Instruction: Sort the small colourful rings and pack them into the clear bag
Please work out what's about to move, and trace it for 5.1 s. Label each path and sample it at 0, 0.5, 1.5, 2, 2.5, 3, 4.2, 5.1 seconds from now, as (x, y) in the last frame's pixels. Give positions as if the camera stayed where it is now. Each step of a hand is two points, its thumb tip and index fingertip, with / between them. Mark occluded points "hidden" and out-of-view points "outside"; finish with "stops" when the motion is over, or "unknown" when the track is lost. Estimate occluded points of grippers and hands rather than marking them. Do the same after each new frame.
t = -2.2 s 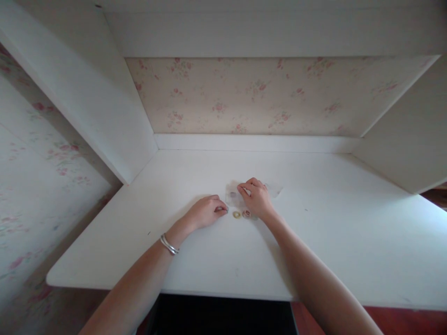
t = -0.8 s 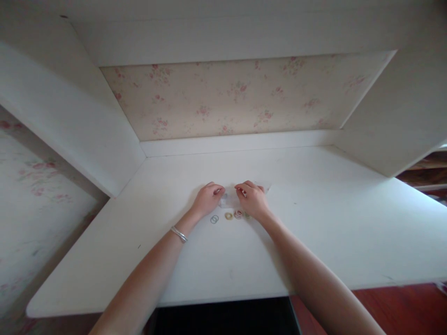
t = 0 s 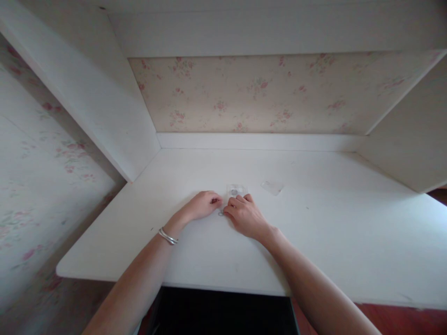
silver ring: (222, 211) (225, 211) (243, 186) hidden hidden hidden hidden hidden
silver ring: (220, 213) (222, 214) (227, 213) (229, 191) hidden hidden hidden hidden
gold ring: (238, 212) (238, 212) (238, 212) (238, 212) (238, 212) (234, 211) (247, 186) hidden
left hand: (222, 202)/(223, 208) (222, 215)/(224, 215) (226, 213)/(225, 215) (229, 190)/(229, 193) (236, 187)/(234, 193) (228, 190)/(227, 194) (239, 211)/(240, 213) (242, 188)/(243, 187)
right hand: (227, 213)/(226, 215) (228, 209)/(227, 211) (244, 185)/(242, 186) (244, 200)/(242, 205) (243, 211)/(246, 217) (241, 211)/(243, 218) (250, 186)/(246, 187) (251, 189)/(250, 196)

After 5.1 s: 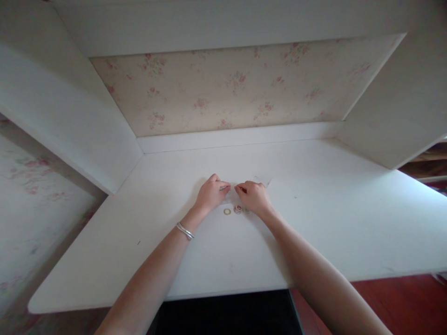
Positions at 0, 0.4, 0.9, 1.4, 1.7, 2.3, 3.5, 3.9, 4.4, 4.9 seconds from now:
gold ring: (227, 211) (227, 211) (223, 214) (227, 195) (229, 186) (225, 195) stops
left hand: (230, 187)/(231, 186) (219, 186)/(223, 187) (220, 207)/(223, 211) (223, 213)/(224, 213) (224, 216)/(226, 216) (224, 214)/(224, 215) (226, 184)/(226, 187) (214, 194)/(216, 197) (212, 195)/(215, 196) (233, 212)/(236, 213)
right hand: (238, 187)/(239, 194) (232, 201)/(231, 205) (229, 214)/(229, 219) (231, 196)/(229, 200) (234, 186)/(230, 187) (237, 183)/(234, 185) (232, 213)/(233, 219) (231, 213)/(228, 216) (235, 194)/(233, 193) (235, 182)/(233, 183)

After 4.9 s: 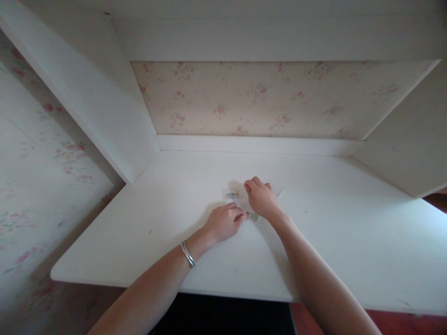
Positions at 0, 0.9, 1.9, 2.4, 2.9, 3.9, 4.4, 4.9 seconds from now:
rose-gold ring: (247, 215) (248, 217) (245, 215) (241, 202) hidden hidden hidden hidden
left hand: (245, 215)/(247, 217) (247, 217)/(249, 217) (228, 199)/(230, 199) (234, 203)/(234, 201) (246, 216)/(249, 215) (240, 207)/(242, 206) (238, 203)/(240, 203) (237, 202)/(239, 202)
right hand: (248, 187)/(246, 188) (256, 202)/(252, 204) (249, 215)/(246, 217) (242, 204)/(239, 205) (260, 196)/(257, 197) (250, 210)/(248, 213) (250, 219)/(247, 221) (251, 208)/(248, 208)

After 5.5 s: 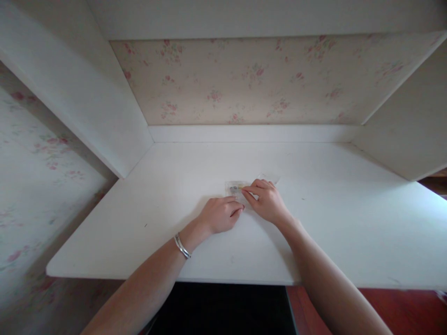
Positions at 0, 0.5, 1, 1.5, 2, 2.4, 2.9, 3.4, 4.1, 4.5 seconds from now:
rose-gold ring: (243, 207) (243, 209) (241, 208) (241, 209) (240, 209) (242, 207) (237, 194) (232, 195) hidden hidden
left hand: (241, 210)/(244, 210) (241, 210)/(242, 213) (234, 194)/(236, 195) (230, 191)/(231, 193) (233, 195)/(232, 191) (230, 193)/(230, 191) (240, 214)/(239, 217) (242, 215)/(241, 217) (233, 196)/(233, 195) (233, 195)/(234, 196)
right hand: (246, 193)/(243, 193) (251, 190)/(247, 192) (245, 211)/(244, 213) (245, 209)/(244, 214) (244, 210)/(243, 214) (246, 205)/(244, 209) (240, 195)/(238, 196) (254, 186)/(251, 188) (258, 208)/(255, 210) (259, 202)/(256, 206)

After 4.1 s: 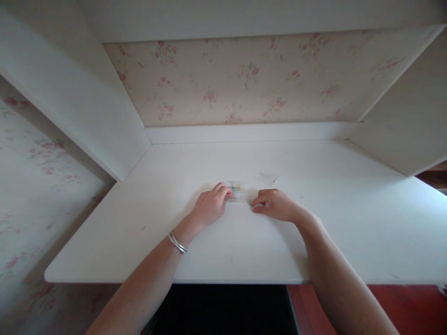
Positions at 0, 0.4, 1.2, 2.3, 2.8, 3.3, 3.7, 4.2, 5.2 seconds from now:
clear plastic lid: (267, 178) (267, 178) (267, 178) (267, 178) (267, 178) (267, 178) (267, 178) (267, 178) (257, 176)
green ring: (252, 206) (251, 202) (249, 188) hidden hidden hidden hidden hidden hidden
green ring: (251, 206) (251, 206) (251, 206) (251, 206) (251, 206) (252, 210) (253, 201) (247, 188) hidden
left hand: (230, 196)/(230, 196) (231, 195)/(231, 196) (244, 210)/(244, 212) (250, 206)/(249, 207) (243, 194)/(243, 194) (229, 189)/(230, 189) (230, 191)/(230, 192) (224, 190)/(225, 190) (226, 194)/(224, 188)
right hand: (255, 208)/(252, 209) (256, 201)/(253, 206) (252, 188)/(248, 189) (255, 189)/(250, 191) (255, 196)/(253, 199) (256, 211)/(254, 215) (257, 201)/(255, 205) (251, 189)/(248, 190) (261, 182)/(271, 167)

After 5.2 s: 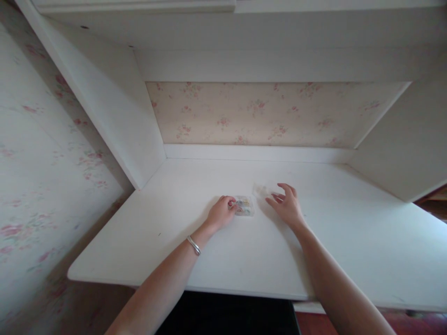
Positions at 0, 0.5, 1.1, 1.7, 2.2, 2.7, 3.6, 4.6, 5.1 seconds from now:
clear plastic lid: (265, 192) (247, 194) (245, 200) (243, 200) stops
left hand: (237, 206)/(235, 201) (240, 200)/(236, 189) (238, 198)/(237, 196) (232, 207)/(239, 197) (240, 201)/(239, 198) (238, 202)/(234, 192) (239, 205)/(237, 196) stops
right hand: (268, 197)/(277, 185) (251, 207)/(255, 190) (252, 212)/(252, 193) (249, 210)/(247, 197) (247, 213)/(246, 196) (244, 213)/(246, 195) (247, 213)/(247, 197) (248, 213)/(245, 202) (247, 215)/(245, 203)

